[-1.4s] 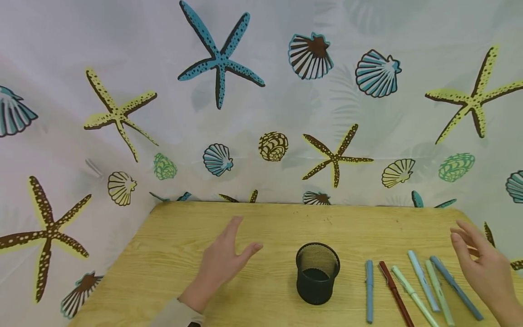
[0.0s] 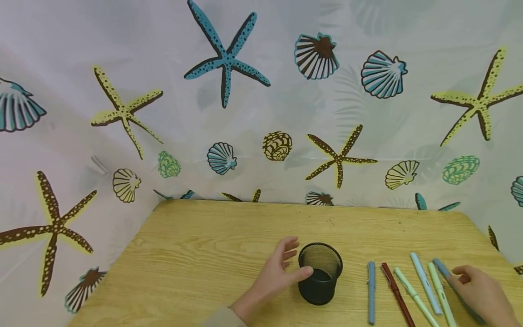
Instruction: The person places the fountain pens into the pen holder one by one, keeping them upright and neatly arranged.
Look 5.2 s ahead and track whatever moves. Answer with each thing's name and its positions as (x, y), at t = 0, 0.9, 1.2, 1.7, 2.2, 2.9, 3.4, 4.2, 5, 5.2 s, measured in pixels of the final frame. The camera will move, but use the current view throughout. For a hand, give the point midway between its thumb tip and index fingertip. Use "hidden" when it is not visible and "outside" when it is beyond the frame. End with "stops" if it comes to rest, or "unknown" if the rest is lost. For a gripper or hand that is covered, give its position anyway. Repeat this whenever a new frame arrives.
steel blue fountain pen: (454, 285) (453, 282) (455, 283) (455, 282) (459, 274) (449, 263) (432, 255) (404, 239) (376, 226) (368, 224)
left hand: (286, 241) (303, 243) (306, 244) (306, 246) unknown
right hand: (417, 263) (415, 267) (415, 266) (417, 266) (422, 258) (411, 243) (397, 235) (375, 226) (353, 216) (345, 214)

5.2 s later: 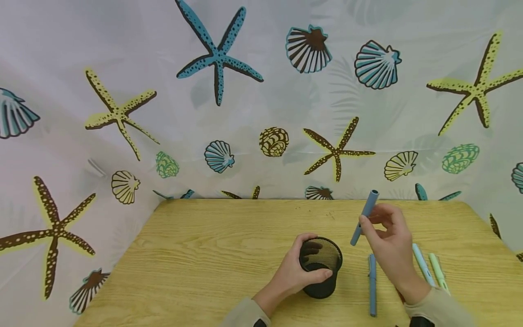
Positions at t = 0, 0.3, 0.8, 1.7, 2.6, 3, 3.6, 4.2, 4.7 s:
steel blue fountain pen: (364, 217) (352, 220) (341, 229) (315, 257) stops
right hand: (342, 208) (330, 211) (320, 218) (317, 227) (341, 226) (352, 228) (369, 229) (385, 230) (398, 233)

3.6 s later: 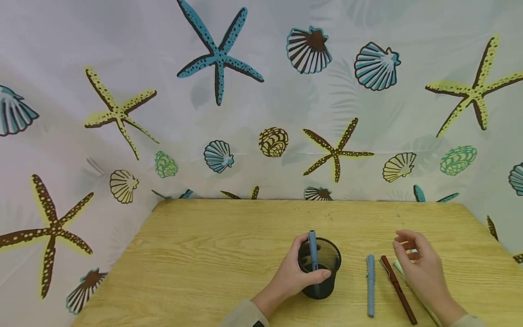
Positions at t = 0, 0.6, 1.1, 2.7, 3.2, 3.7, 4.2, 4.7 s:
pale green fountain pen: (442, 283) (442, 283) (442, 283) hidden (442, 286) (446, 285) (446, 277) (442, 266)
right hand: (368, 230) (384, 231) (397, 233) unknown

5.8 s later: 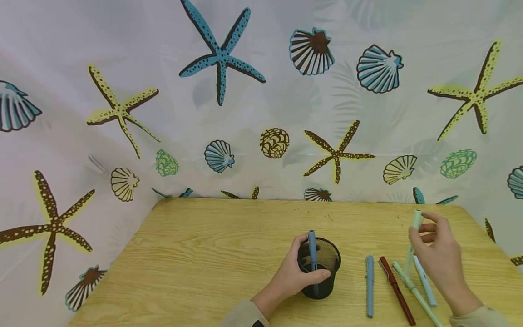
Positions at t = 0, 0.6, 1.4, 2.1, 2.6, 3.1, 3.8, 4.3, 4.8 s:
pale green fountain pen: (412, 244) (397, 240) (368, 232) (342, 233) (337, 245) (328, 254) (329, 261) (321, 259) (321, 259)
right hand: (387, 213) (373, 212) (348, 210) (326, 212) (318, 224) (310, 229) (311, 230) (319, 229) (333, 232)

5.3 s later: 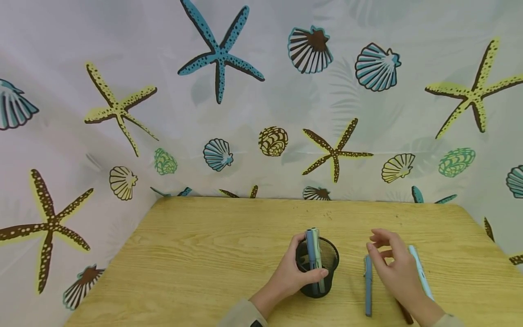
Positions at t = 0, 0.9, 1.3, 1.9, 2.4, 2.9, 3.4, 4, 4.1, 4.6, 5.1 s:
light blue fountain pen: (422, 274) (422, 274) (422, 274) (422, 274) (422, 274) (425, 274) (425, 274) (423, 276) (423, 276) (427, 267) (433, 258)
right hand: (346, 231) (365, 229) (373, 230) (385, 236) (389, 241) (386, 246) (383, 247) (386, 250) (386, 249) (390, 243) (395, 233)

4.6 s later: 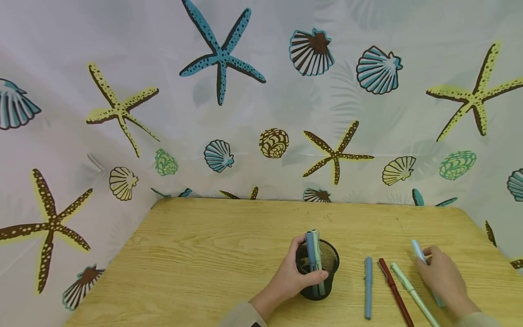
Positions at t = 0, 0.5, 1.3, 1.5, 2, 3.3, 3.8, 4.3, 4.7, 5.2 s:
light blue fountain pen: (427, 272) (433, 262) (423, 252) (419, 249) (403, 241) (356, 234) (341, 237) (338, 246) (330, 258) (327, 257)
right hand: (391, 246) (396, 236) (391, 225) (388, 222) (374, 218) (336, 215) (323, 217) (319, 226) (313, 229) (315, 232)

